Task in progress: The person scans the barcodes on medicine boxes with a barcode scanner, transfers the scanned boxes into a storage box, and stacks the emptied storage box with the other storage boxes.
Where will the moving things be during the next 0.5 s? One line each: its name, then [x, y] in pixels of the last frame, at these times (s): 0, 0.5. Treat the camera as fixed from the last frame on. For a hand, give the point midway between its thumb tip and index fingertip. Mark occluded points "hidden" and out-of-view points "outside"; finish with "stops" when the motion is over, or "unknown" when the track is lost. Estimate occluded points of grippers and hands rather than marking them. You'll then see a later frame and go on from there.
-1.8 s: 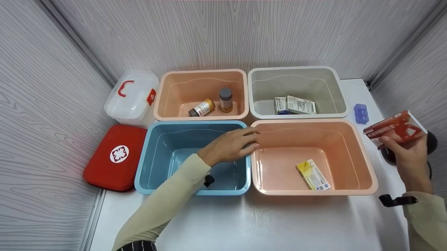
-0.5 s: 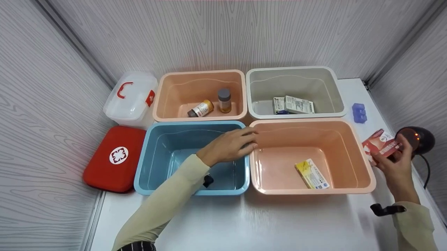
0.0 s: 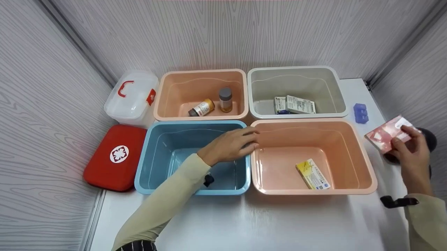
red and white medicine box: [391, 134] [362, 88]
right hand: [394, 128] [363, 83]

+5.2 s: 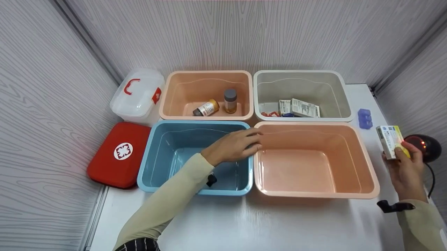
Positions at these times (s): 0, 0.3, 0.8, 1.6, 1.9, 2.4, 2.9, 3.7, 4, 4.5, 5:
yellow and white medicine box: [393, 142] [399, 126] [376, 92] [310, 100] [291, 98] [275, 110] stops
left hand: [260, 142] [260, 142] [260, 142] [260, 142] [259, 142] [260, 142] [260, 141] [261, 140] [259, 125] [259, 122] [259, 118]
right hand: [394, 140] [399, 127] [380, 93] [314, 95] [299, 91] [308, 90] [330, 101] [361, 133] [362, 144] [363, 155] [369, 149]

